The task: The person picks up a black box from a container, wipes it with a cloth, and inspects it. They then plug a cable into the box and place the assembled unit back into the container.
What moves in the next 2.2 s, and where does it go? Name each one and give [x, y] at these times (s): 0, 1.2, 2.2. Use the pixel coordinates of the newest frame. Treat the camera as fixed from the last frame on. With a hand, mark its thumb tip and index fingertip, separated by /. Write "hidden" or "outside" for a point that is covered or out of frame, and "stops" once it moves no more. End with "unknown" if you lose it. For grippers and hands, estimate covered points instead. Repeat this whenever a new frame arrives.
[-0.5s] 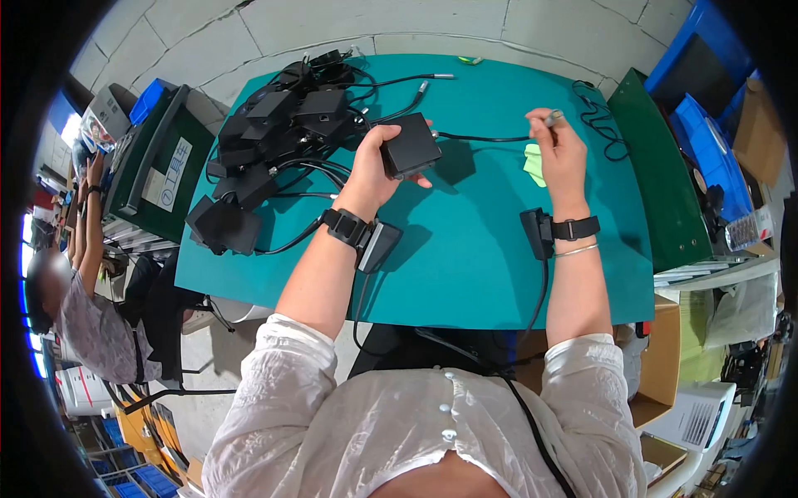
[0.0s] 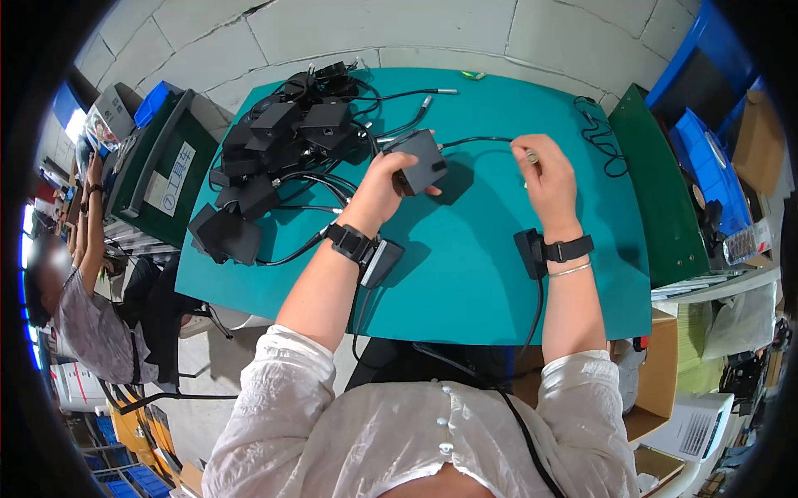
black box with attached cable: [418, 161] [415, 147] [447, 168]
left hand: [410, 155]/[430, 132] [375, 127]/[423, 127] [449, 190]/[469, 145]
right hand: [515, 150]/[517, 147] [571, 138]/[559, 131] [492, 152]/[476, 135]

